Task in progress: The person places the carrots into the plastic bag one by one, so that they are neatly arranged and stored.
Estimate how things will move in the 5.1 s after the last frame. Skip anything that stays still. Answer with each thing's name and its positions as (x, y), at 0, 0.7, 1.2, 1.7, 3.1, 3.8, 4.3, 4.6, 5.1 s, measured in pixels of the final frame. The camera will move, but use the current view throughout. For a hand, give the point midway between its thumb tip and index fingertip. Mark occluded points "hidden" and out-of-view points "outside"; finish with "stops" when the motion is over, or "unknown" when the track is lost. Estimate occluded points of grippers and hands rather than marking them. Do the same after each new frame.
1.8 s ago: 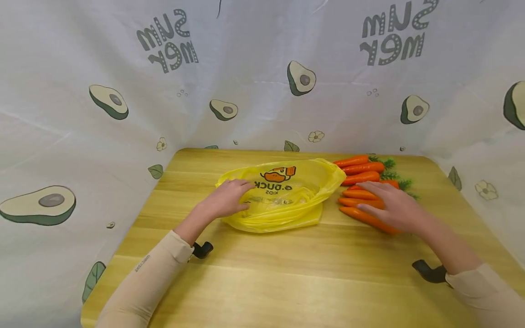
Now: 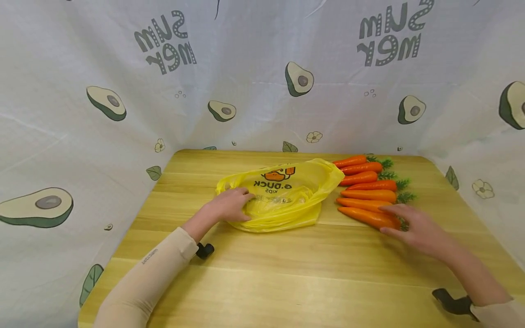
orange carrot with green top: (370, 218) (370, 219) (370, 220) (371, 222) (339, 201) (304, 190) (286, 185) (280, 181) (279, 182)
right hand: (391, 221) (390, 225) (391, 225) (391, 226) (360, 204) (325, 192) (308, 186) (300, 181) (299, 184)

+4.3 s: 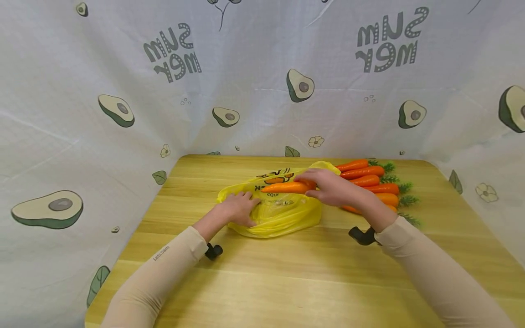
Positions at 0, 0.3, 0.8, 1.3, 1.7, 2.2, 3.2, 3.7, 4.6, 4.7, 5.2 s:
orange carrot with green top: (288, 188) (281, 184) (281, 185) (281, 182) (284, 181) (283, 183) (283, 181) (284, 181) (284, 183) (282, 183) (281, 178)
left hand: (269, 213) (270, 213) (270, 213) (270, 215) (271, 212) (266, 207) (256, 199) (261, 203) (261, 204) (262, 205) (262, 209)
right hand: (309, 189) (301, 184) (301, 187) (300, 182) (303, 180) (302, 182) (302, 180) (303, 181) (302, 182) (301, 182) (300, 178)

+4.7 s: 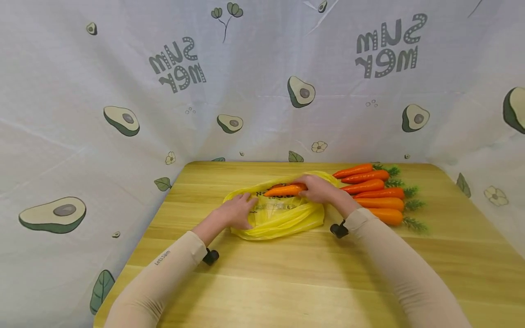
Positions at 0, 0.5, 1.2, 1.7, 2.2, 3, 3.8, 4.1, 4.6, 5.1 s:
right hand: (304, 189) (304, 185) (301, 186) (301, 186) (300, 185) (302, 183) (303, 183) (302, 185) (314, 187) (339, 190)

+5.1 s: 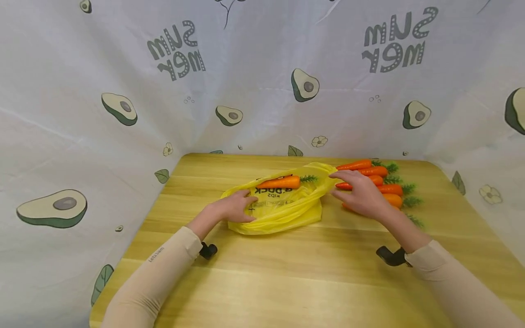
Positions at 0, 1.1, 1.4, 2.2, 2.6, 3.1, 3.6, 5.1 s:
right hand: (342, 186) (388, 209) (393, 210) (398, 215) stops

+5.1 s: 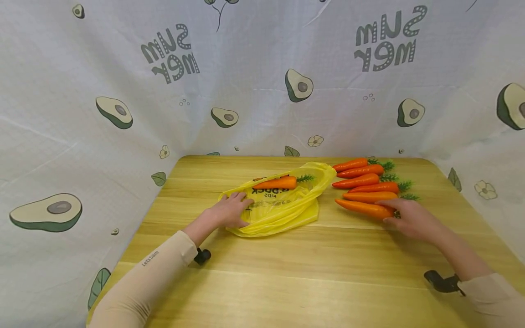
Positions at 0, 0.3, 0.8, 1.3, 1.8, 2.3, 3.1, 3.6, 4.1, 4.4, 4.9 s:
orange carrot with green top: (366, 209) (364, 204) (351, 197) (336, 192) (320, 191) (303, 189) (286, 187) (280, 188) (278, 181) (279, 187) (278, 190)
right hand: (391, 213) (388, 209) (376, 201) (359, 195) (345, 193) (326, 191) (307, 186) (301, 185) (300, 179) (300, 184) (299, 187)

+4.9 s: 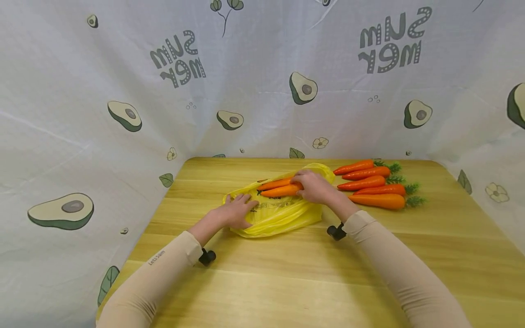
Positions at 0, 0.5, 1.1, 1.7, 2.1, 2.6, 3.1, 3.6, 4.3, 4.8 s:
right hand: (303, 188) (303, 189) (315, 185) (340, 187) (357, 189) (375, 194) (391, 198) (396, 200) (403, 205) (402, 206)

